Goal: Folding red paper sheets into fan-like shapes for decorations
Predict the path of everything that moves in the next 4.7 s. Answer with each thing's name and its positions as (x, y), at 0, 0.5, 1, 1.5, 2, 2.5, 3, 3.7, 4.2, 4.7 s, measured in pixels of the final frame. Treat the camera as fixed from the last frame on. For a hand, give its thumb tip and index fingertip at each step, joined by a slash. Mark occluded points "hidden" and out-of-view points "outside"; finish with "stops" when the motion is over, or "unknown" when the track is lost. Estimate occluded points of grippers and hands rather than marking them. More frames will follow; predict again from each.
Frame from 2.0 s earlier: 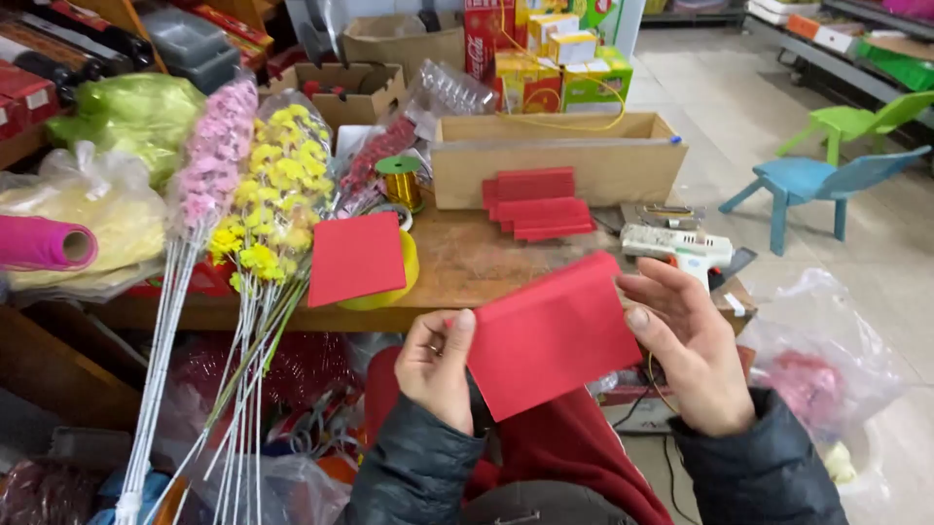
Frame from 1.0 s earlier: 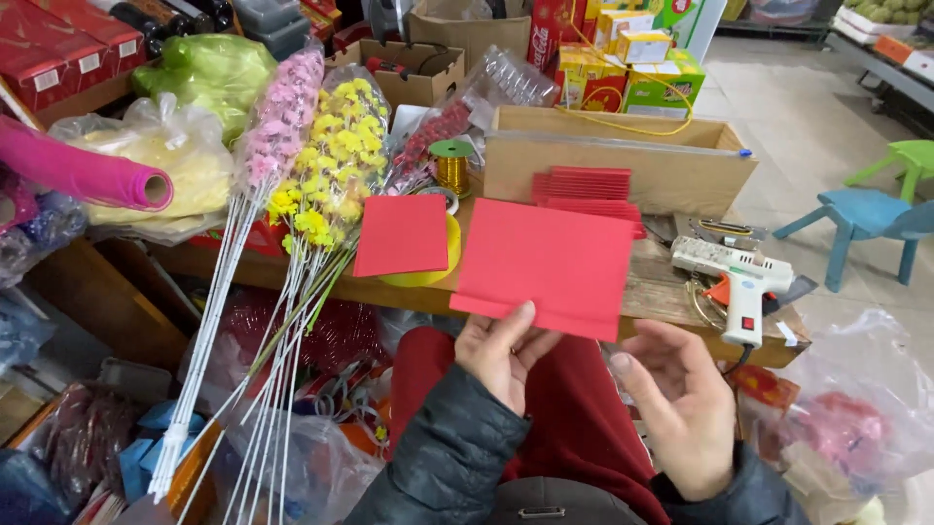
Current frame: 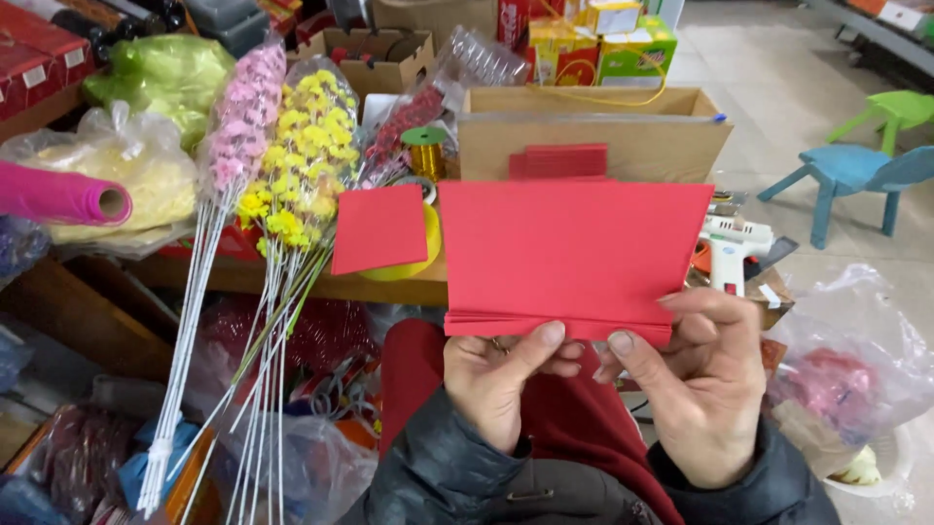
partly pleated red paper sheet: (566, 260) (543, 270) (521, 308) (514, 323) (549, 299) (553, 338) (564, 336) (534, 371) (537, 390) (541, 406)
left hand: (555, 325)/(559, 322) (564, 346)/(557, 330) (565, 363)/(569, 368) (565, 377)/(546, 321) (574, 386)/(567, 333) (574, 351)/(567, 365) (572, 357)/(573, 367) (549, 391)/(543, 342) (537, 396)/(513, 364) (540, 406)/(508, 386)
right hand: (622, 344)/(674, 313) (594, 366)/(606, 320) (595, 375)/(604, 339) (601, 377)/(611, 358) (613, 361)/(620, 350) (609, 375)/(610, 358) (620, 390)/(632, 370) (589, 381)/(591, 359) (589, 391)/(588, 368) (593, 397)/(589, 373)

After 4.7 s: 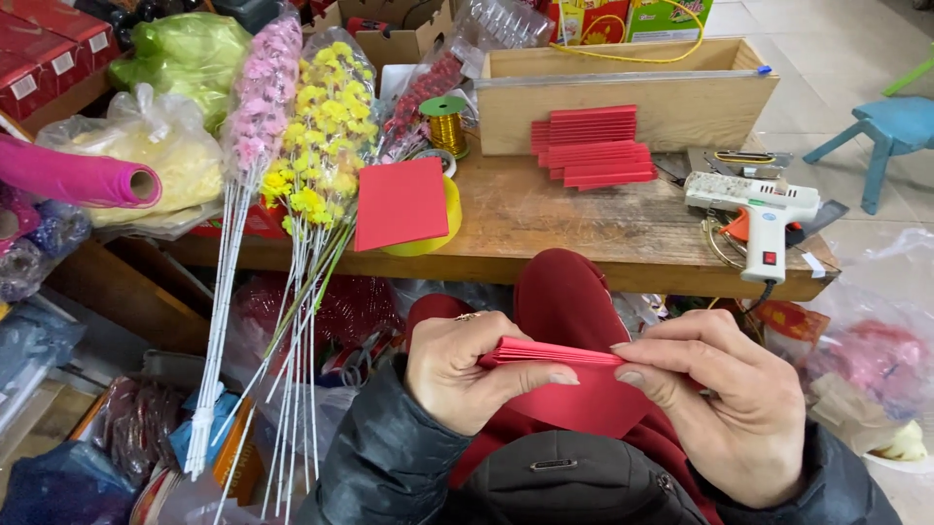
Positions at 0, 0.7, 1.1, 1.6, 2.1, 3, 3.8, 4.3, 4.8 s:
partly pleated red paper sheet: (569, 382) (580, 376) (583, 372) (573, 366) (576, 373) (585, 369) (571, 359) (584, 359) (570, 373)
left hand: (568, 382)/(534, 361) (555, 367)/(536, 350) (553, 370)/(541, 356) (580, 382)/(562, 361) (601, 398)/(587, 356) (586, 386)/(571, 369) (605, 381)/(585, 344) (602, 365)/(595, 362) (517, 342)/(515, 336)
right hand: (624, 374)/(621, 348) (631, 374)/(627, 355) (614, 380)/(609, 352) (607, 372)/(599, 357) (615, 374)/(603, 362) (614, 377)/(605, 364) (613, 364)/(603, 350) (596, 374)/(605, 365) (682, 391)/(679, 384)

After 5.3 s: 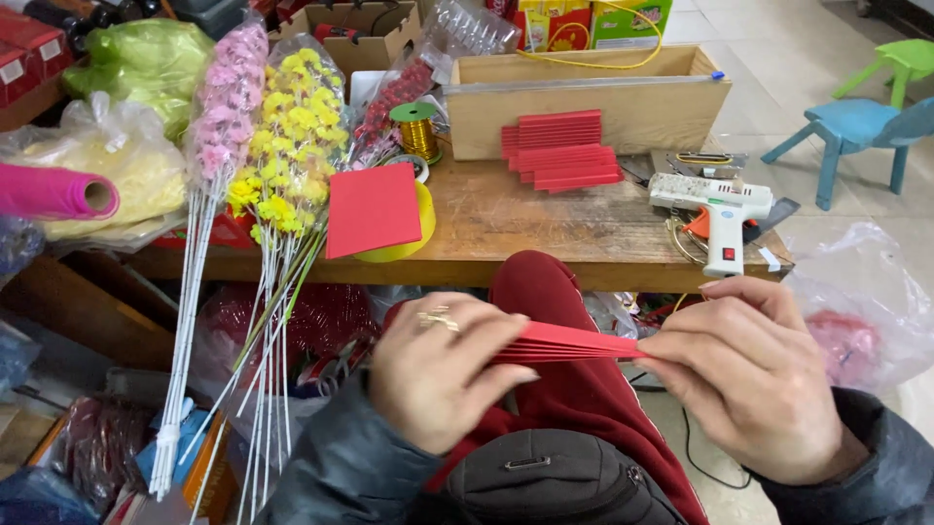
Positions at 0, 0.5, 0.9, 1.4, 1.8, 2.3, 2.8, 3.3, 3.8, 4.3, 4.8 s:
partly pleated red paper sheet: (552, 344) (524, 304) (527, 263) (542, 287) (550, 290) (525, 277) (501, 294) (488, 319) (482, 330) (500, 315) (478, 332)
left hand: (535, 370)/(522, 321) (470, 321)/(467, 312) (496, 301)/(486, 314) (444, 290)/(444, 289) (508, 336)/(502, 311) (539, 340)/(537, 328) (559, 371)/(552, 359) (570, 384)/(567, 359) (569, 384)/(539, 347) (504, 372)/(484, 346) (519, 378)/(503, 351)
right hand: (644, 358)/(644, 348) (728, 320)/(726, 323) (597, 347)/(596, 312) (582, 367)/(583, 364) (588, 356)/(588, 332) (586, 357)/(604, 346) (583, 386)/(590, 337) (593, 388)/(594, 357) (594, 380)/(593, 366) (613, 366)/(616, 353) (591, 384)/(594, 365)

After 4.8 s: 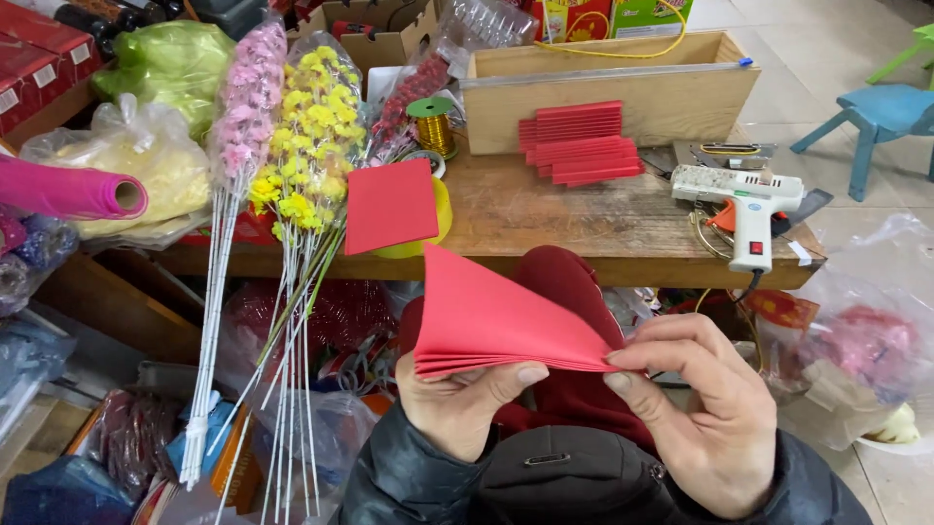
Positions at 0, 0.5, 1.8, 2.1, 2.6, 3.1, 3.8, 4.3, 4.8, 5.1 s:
partly pleated red paper sheet: (496, 324) (509, 336) (531, 346) (541, 355) (548, 357) (560, 360) (576, 365) (580, 368) (587, 362) (584, 360)
left hand: (538, 370)/(521, 343) (558, 389)/(528, 372) (570, 387)/(555, 345) (580, 396)/(564, 357) (582, 395)/(563, 363) (584, 398)/(565, 372) (585, 396)/(563, 379) (588, 395)/(565, 379) (598, 394)/(580, 378) (598, 394)/(573, 379)
right hand: (612, 377)/(616, 358) (607, 383)/(610, 367) (609, 377)/(616, 366) (604, 382)/(607, 371) (602, 384)/(600, 368) (606, 384)/(607, 370) (609, 389)/(609, 377) (610, 391)/(608, 376) (613, 390)/(610, 378) (608, 390)/(602, 374)

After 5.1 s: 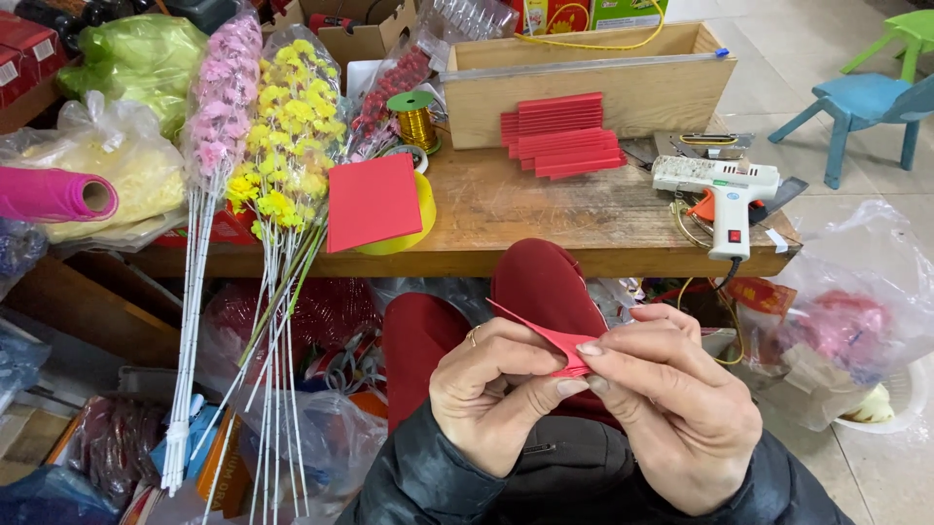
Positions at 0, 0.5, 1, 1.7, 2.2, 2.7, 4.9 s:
partly pleated red paper sheet: (569, 350) (567, 349) (566, 337) (565, 354) (582, 355) (576, 350) (498, 300)
left hand: (583, 383)/(558, 369) (582, 382)/(564, 363) (585, 375)/(564, 365) (582, 374)/(570, 322) (533, 374)/(520, 358) (563, 360)/(554, 350) (556, 377)/(565, 370)
right hand: (594, 380)/(587, 364) (599, 377)/(589, 361) (598, 377)/(591, 363) (594, 366)/(588, 354) (657, 383)/(667, 360) (620, 375)/(623, 370) (578, 341)/(636, 263)

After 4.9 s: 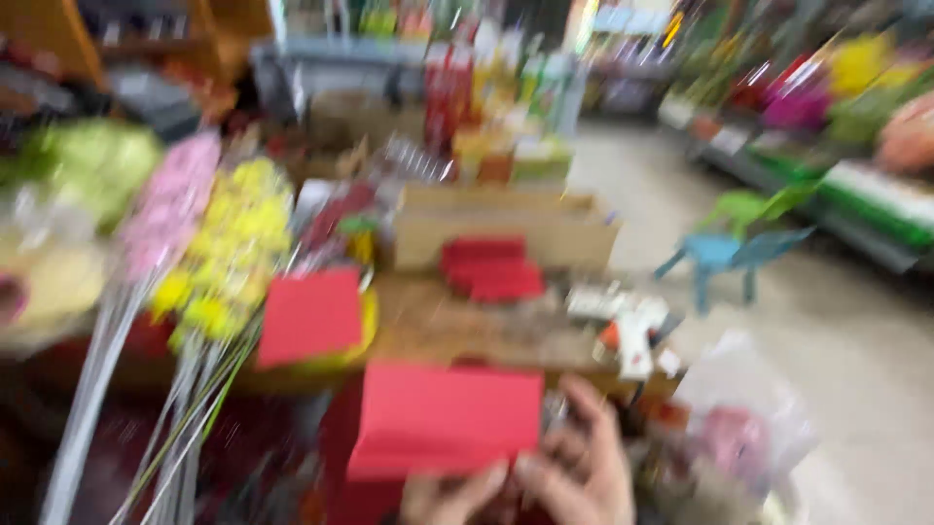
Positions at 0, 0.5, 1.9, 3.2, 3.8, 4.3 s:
partly pleated red paper sheet: (448, 420) (435, 427) (438, 451) (426, 467) (428, 468) (433, 461)
left hand: (502, 500)/(509, 492) (495, 479)/(497, 464) (504, 504)/(506, 475) (501, 500)/(496, 461) (511, 499)/(508, 477) (490, 487)/(492, 481)
right hand: (521, 460)/(565, 386) (512, 486)/(513, 457) (522, 517)/(527, 481) (524, 503)/(524, 471) (530, 489)/(530, 474) (526, 494)/(522, 470)

